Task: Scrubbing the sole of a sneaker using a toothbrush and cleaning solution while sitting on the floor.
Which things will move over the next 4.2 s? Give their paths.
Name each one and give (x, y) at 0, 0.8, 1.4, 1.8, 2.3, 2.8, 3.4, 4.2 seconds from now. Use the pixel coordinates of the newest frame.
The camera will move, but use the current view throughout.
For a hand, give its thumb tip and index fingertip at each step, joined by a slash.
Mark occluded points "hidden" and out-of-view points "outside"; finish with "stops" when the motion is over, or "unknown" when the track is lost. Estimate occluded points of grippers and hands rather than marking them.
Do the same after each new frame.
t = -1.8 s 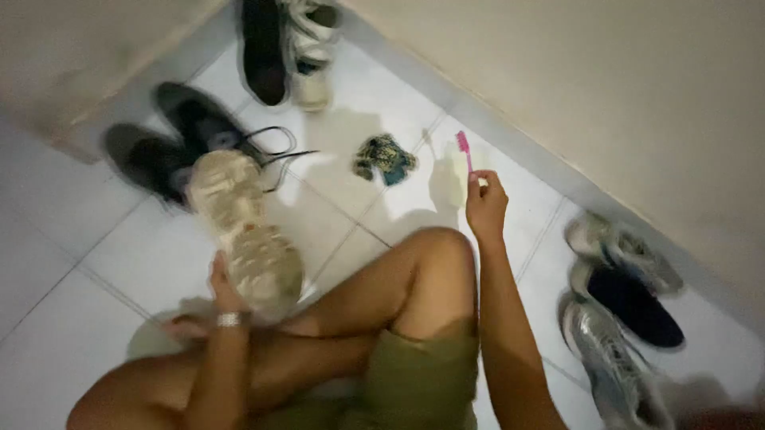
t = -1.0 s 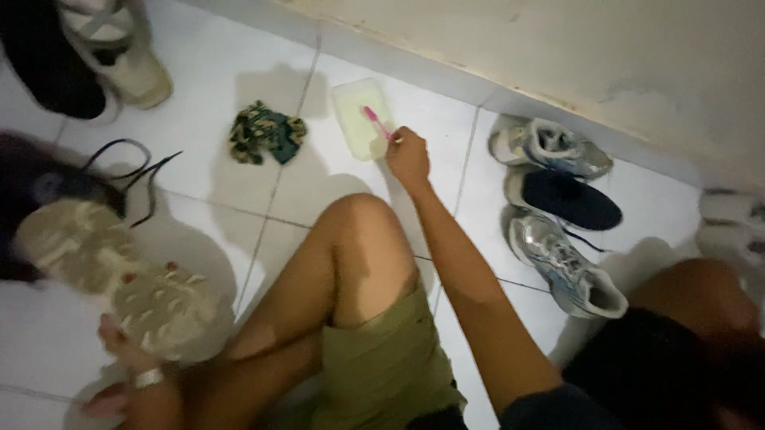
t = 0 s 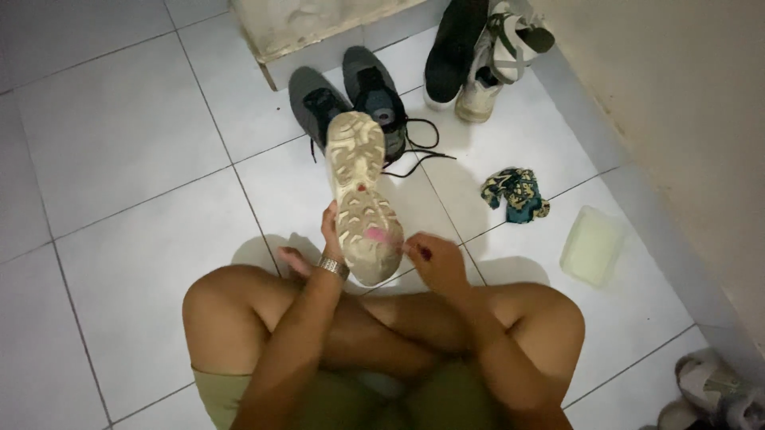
white sneaker with beige sole: (361, 197) (356, 195) (352, 182) (355, 185) (365, 186) (356, 185) (357, 187) (364, 188)
pink toothbrush: (399, 244) (401, 234) (398, 230) (398, 226) (398, 217) (394, 222) (393, 225) (398, 210)
left hand: (326, 204)/(346, 197) (330, 202)/(355, 191) (339, 194)/(353, 189) (348, 192)/(357, 188) (375, 202)/(359, 187) (368, 198)/(351, 189) (373, 200)/(348, 185) (385, 200)/(360, 185)
right hand: (405, 248)/(410, 250) (407, 234)/(412, 247) (407, 231)/(408, 251) (403, 233)/(403, 253) (402, 230)/(394, 244) (400, 238)/(396, 253) (398, 241)/(391, 256) (401, 225)/(393, 237)

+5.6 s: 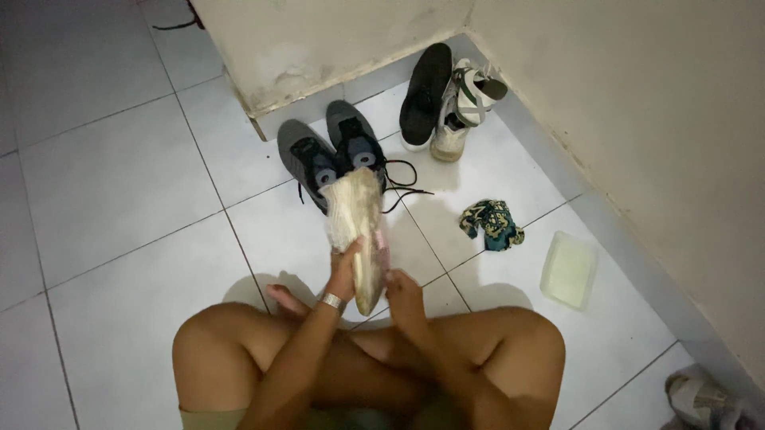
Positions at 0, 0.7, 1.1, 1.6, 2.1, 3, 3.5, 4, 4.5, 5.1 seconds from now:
white sneaker with beige sole: (356, 233) (357, 233) (352, 226) (357, 228) (356, 223) (353, 227) (353, 229) (332, 225) stops
pink toothbrush: (385, 259) (387, 268) (382, 275) (387, 257) (381, 269) (377, 260) (376, 283) (367, 287) (363, 275) (378, 275)
left hand: (362, 236)/(357, 230) (358, 239)/(361, 239) (357, 249)/(348, 233) (366, 252)/(357, 235) (361, 245)/(355, 231) (354, 247)/(355, 233) (349, 249)/(354, 241) (323, 237)/(336, 231) (308, 231)/(329, 224) (308, 227)/(335, 218)
right hand: (386, 275)/(384, 290) (391, 280)/(387, 296) (388, 288)/(386, 302) (395, 266)/(390, 285) (386, 282)/(380, 295) (375, 274)/(375, 286) (382, 300)/(383, 311) (374, 297)/(372, 311) (368, 286)/(369, 299) (383, 284)/(384, 299)

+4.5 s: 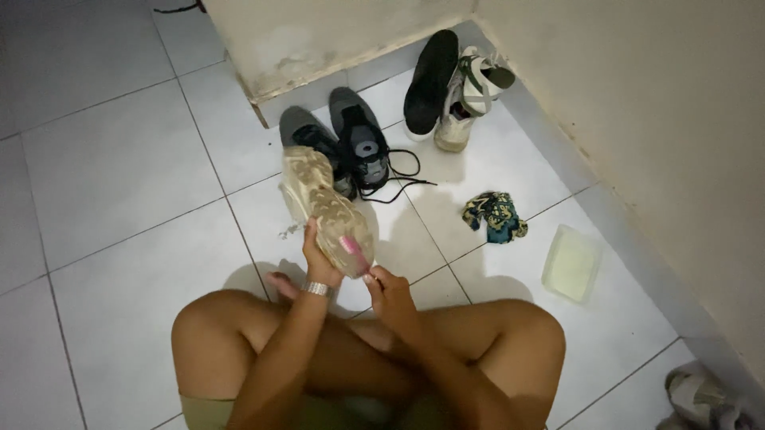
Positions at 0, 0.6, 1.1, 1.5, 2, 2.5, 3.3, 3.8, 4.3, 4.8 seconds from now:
white sneaker with beige sole: (325, 209) (329, 207) (340, 194) (320, 187) (329, 202) (330, 195) (361, 212) (364, 210) (377, 219) (371, 216)
pink toothbrush: (362, 262) (376, 261) (382, 250) (377, 263) (378, 252) (379, 260) (395, 242) (389, 254) (404, 231) (398, 234)
left hand: (306, 218)/(327, 211) (306, 214)/(333, 204) (327, 210)/(352, 202) (304, 211)/(327, 198) (305, 220)/(333, 208) (302, 215)/(331, 203) (340, 229)/(361, 227) (350, 227)/(369, 219) (378, 245)/(366, 222) (375, 225)/(386, 214)
right hand: (367, 272)/(367, 286) (382, 271)/(383, 285) (387, 262)/(384, 276) (382, 274)/(380, 289) (383, 263)/(383, 279) (384, 276)/(385, 288) (401, 251)/(399, 262) (396, 265)/(392, 280) (408, 244)/(404, 262) (403, 253)/(395, 266)

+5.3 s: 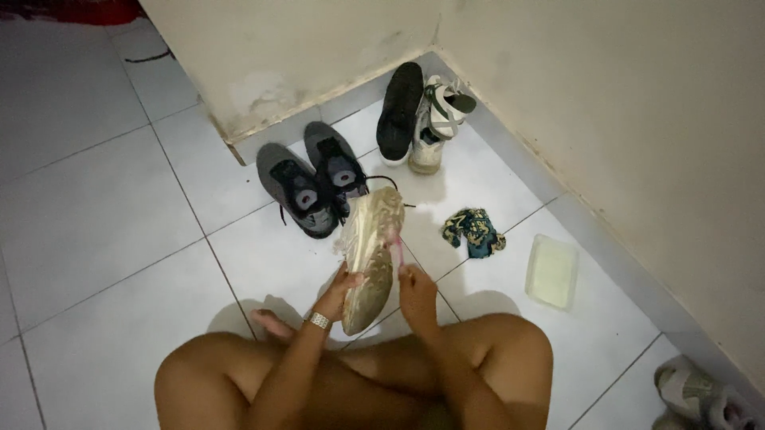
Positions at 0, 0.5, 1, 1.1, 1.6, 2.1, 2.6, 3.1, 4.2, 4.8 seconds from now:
white sneaker with beige sole: (371, 256) (368, 262) (369, 259) (371, 261) (371, 263) (368, 266) (367, 268) (363, 267) (364, 256) (330, 265)
pink toothbrush: (400, 253) (404, 248) (408, 250) (409, 247) (409, 252) (404, 255) (405, 253) (395, 266) (401, 258) (379, 275)
left hand: (371, 269)/(348, 256) (375, 273)/(351, 260) (374, 269)/(350, 257) (381, 273)/(354, 259) (378, 296)/(357, 261) (378, 299)/(357, 256) (379, 300)/(356, 255) (383, 291)/(355, 255) (376, 305)/(353, 253) (355, 274)/(296, 227)
right hand: (403, 267)/(401, 280) (409, 264)/(398, 283) (411, 262)/(401, 279) (413, 261)/(402, 278) (409, 268)/(402, 280) (402, 271)/(398, 283) (406, 265)/(398, 276) (392, 282)/(388, 292) (400, 274)/(394, 295) (386, 289)/(384, 309)

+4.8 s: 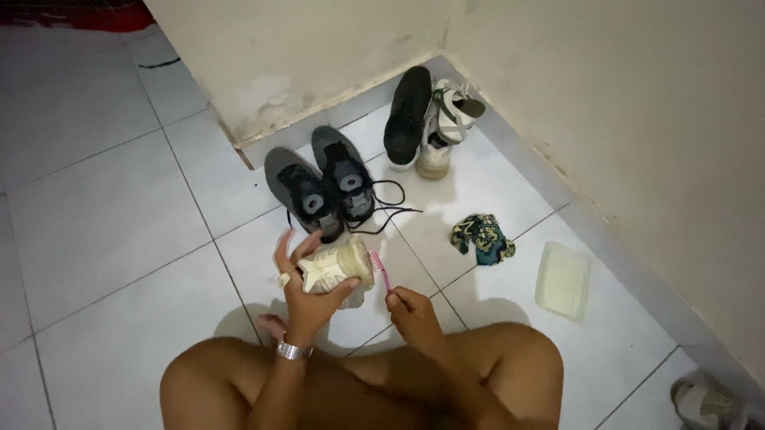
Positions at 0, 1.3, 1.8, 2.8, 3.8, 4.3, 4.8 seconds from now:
white sneaker with beige sole: (335, 270) (366, 283) (365, 276) (364, 269) (373, 276) (367, 271) (360, 267)
pink toothbrush: (385, 278) (400, 289) (398, 304) (376, 307) (383, 303) (385, 295) (369, 283)
left hand: (360, 280)/(300, 232) (388, 293)/(367, 266) (388, 301)/(364, 264) (394, 292)/(358, 256) (400, 295)/(370, 261) (384, 286)/(364, 253) (377, 296)/(349, 244)
right hand: (392, 293)/(389, 313) (404, 306)/(395, 326) (401, 328)/(399, 327) (379, 332)/(380, 333) (388, 325)/(388, 320) (386, 317)/(386, 316) (377, 298)/(372, 308)

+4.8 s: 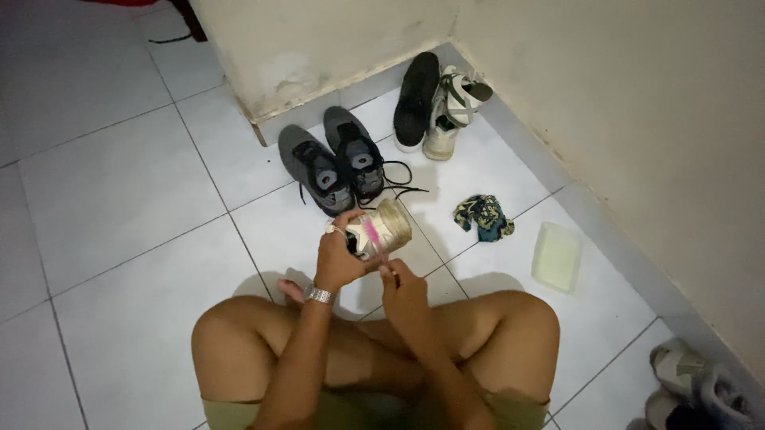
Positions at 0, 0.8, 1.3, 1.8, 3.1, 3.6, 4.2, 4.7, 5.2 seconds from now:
white sneaker with beige sole: (373, 235) (376, 239) (366, 253) stops
pink toothbrush: (380, 251) (385, 265) (398, 264) (404, 260) (401, 261) (408, 259) (409, 260) (407, 262) (397, 268)
left hand: (389, 262)/(363, 214) (379, 260)/(364, 219) (378, 272)/(371, 226) stops
right hand: (388, 264)/(383, 274) (391, 281)/(387, 292) (400, 277)/(393, 285) (406, 276)/(399, 284) (402, 273)/(397, 283) (410, 270)/(404, 281) (410, 274)/(403, 283) (408, 273)/(402, 283) (400, 280)/(393, 290)

